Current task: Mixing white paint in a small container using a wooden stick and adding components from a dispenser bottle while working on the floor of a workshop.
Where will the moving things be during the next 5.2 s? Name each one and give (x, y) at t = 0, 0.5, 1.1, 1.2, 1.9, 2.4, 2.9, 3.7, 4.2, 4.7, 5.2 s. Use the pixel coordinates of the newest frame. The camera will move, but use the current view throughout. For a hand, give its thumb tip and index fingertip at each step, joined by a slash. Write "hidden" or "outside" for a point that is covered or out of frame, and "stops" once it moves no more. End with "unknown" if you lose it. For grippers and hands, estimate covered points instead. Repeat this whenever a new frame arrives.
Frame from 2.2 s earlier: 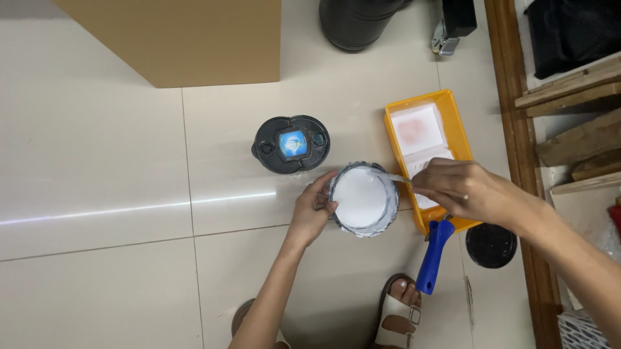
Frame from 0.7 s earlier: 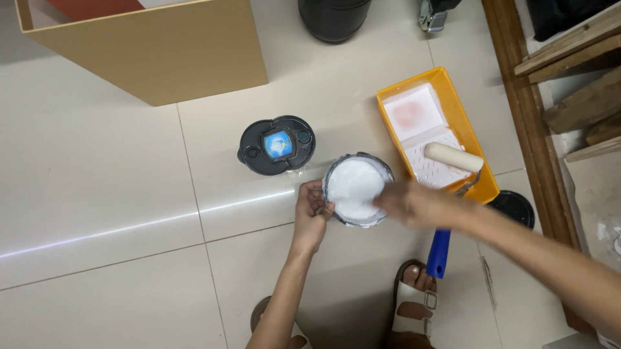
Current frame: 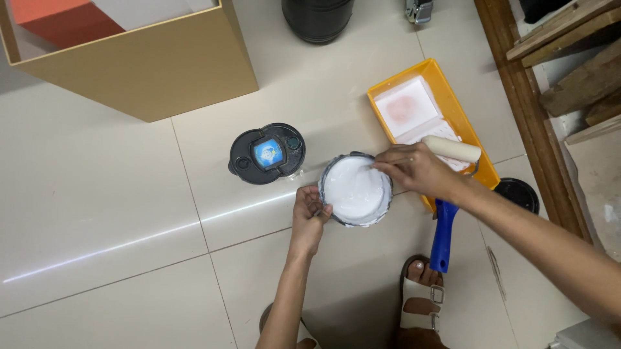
wooden stirring stick: (376, 165) (356, 193) (349, 193) (354, 179) (347, 192) (372, 190) (408, 181) (417, 186) (410, 174) (404, 176) (401, 191)
left hand: (330, 205)/(321, 190) (328, 205)/(320, 191) (329, 206)/(321, 191) (329, 206)/(321, 191) (328, 209)/(322, 194) (334, 215)/(324, 202) (351, 214)/(334, 204) (353, 221)/(335, 211) (349, 219)/(331, 211) stops
right hand: (371, 173)/(368, 174) (361, 194)/(362, 199) (349, 196)/(357, 198) (348, 185)/(354, 189) (354, 198)/(360, 202) (372, 195)/(374, 198) (411, 162)/(405, 181) (419, 171)/(412, 184) (415, 161)/(408, 173) (430, 167)/(423, 176) (423, 180)/(417, 189)

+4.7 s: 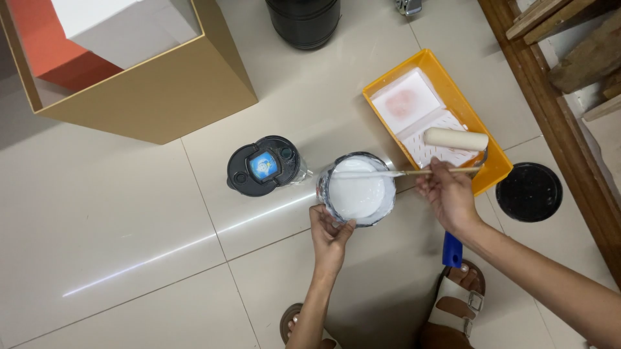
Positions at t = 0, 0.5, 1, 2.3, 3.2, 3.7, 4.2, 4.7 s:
wooden stirring stick: (406, 173) (404, 188) (410, 187) (412, 184) (404, 177) (404, 183) (408, 185) (407, 178)
right hand: (431, 161)/(424, 171) (425, 175)/(420, 184) (415, 173)/(410, 186) (418, 166)/(412, 181) (430, 163)/(423, 172) (421, 167)/(416, 176) (413, 169)/(408, 182) (410, 172)/(406, 180)

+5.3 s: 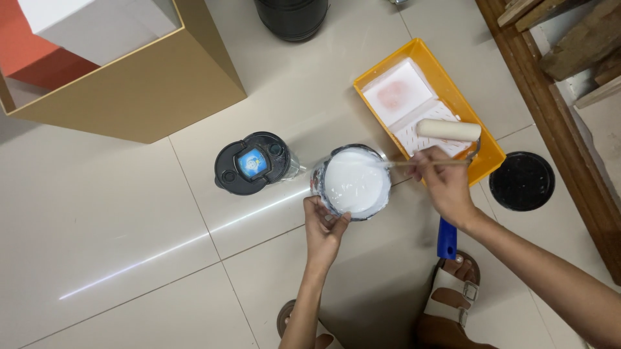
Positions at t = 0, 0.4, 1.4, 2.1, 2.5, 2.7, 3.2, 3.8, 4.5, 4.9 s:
wooden stirring stick: (408, 163) (400, 176) (402, 175) (400, 179) (401, 187) (398, 171) (383, 177) (362, 184) (338, 190) (338, 189)
right hand: (417, 153)/(411, 165) (421, 156)/(416, 168) (415, 159)/(408, 172) (421, 162)/(417, 169) (402, 176)/(398, 184) (410, 161)/(402, 168) (379, 187)/(378, 190) (361, 185)/(365, 188) (341, 192)/(344, 194) (339, 186)/(344, 187)

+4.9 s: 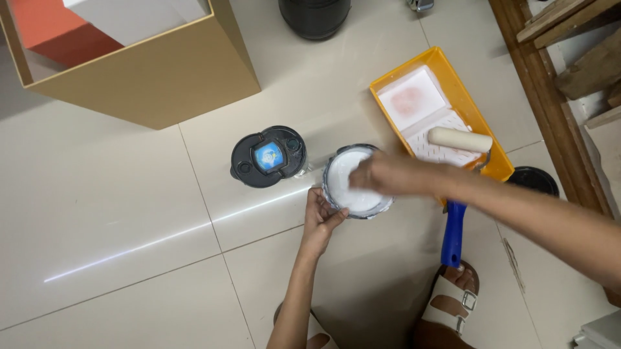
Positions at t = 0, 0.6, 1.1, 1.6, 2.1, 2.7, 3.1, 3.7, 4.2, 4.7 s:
wooden stirring stick: (349, 189) (353, 179) (363, 182) (372, 185) (373, 184) (374, 182) (375, 191) (372, 159) (353, 167) hidden
right hand: (351, 185)/(356, 187) (348, 187)/(353, 188) (362, 198)/(366, 203) (372, 186)/(379, 191) (382, 192)/(394, 195) (379, 188)/(376, 191) (377, 193)/(375, 194) (363, 168)/(362, 171) (345, 173)/(350, 174) (365, 200)/(371, 201)

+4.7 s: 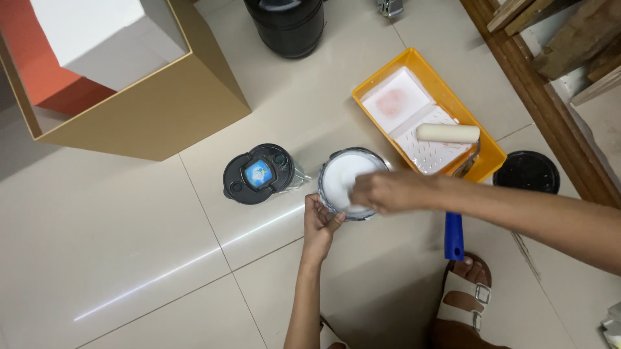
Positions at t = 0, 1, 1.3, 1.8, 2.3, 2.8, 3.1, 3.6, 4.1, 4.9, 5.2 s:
wooden stirring stick: hidden hidden hidden (370, 173) (394, 163) (393, 160) (393, 160) (405, 154) (378, 174) (377, 168) (393, 154)
blue water bottle with black lid: (261, 174) (261, 174) (261, 174) (261, 174) (268, 174) (297, 214) (293, 212) (295, 208) stops
left hand: (345, 213)/(328, 203) (344, 214)/(328, 203) (343, 214)/(328, 203) (328, 210)/(306, 202) (305, 188)/(266, 167) (313, 232)/(307, 174) (308, 230)/(314, 171) stops
right hand: (359, 203)/(365, 203) (350, 200)/(361, 200) (342, 193)/(355, 195) (367, 181)/(370, 181) (381, 161)/(386, 167) (377, 158)/(384, 165) (376, 158)/(383, 164) (381, 148)/(405, 161) (363, 166)/(381, 177) (357, 161)/(375, 171) (368, 145)/(388, 160)

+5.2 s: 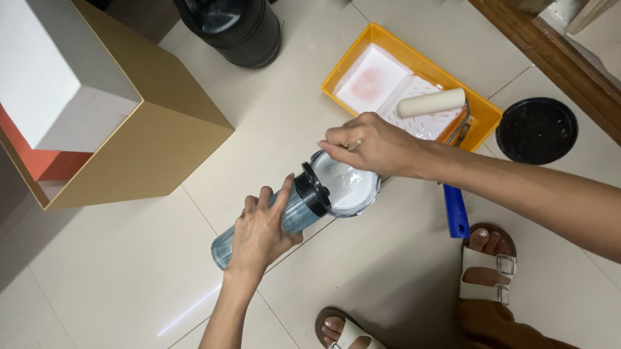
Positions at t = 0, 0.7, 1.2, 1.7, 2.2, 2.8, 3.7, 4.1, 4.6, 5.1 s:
wooden stirring stick: (351, 149) (360, 154) (340, 191) (355, 201) hidden hidden (325, 173) hidden hidden hidden
blue water bottle with black lid: (273, 219) (273, 219) (281, 205) (236, 193) stops
left hand: (294, 236)/(292, 178) (293, 236)/(292, 177) (296, 225)/(269, 183) (279, 194)/(242, 178) (335, 215)/(315, 210) (334, 215)/(312, 202) stops
right hand: (323, 147)/(348, 156) (340, 154)/(363, 163) (342, 185)/(352, 187) (343, 195)/(352, 196) (338, 194)/(353, 190) (331, 194)/(338, 193) (311, 188)/(327, 182) (323, 213)/(336, 203) (320, 206)/(337, 197) (323, 199)/(338, 196)

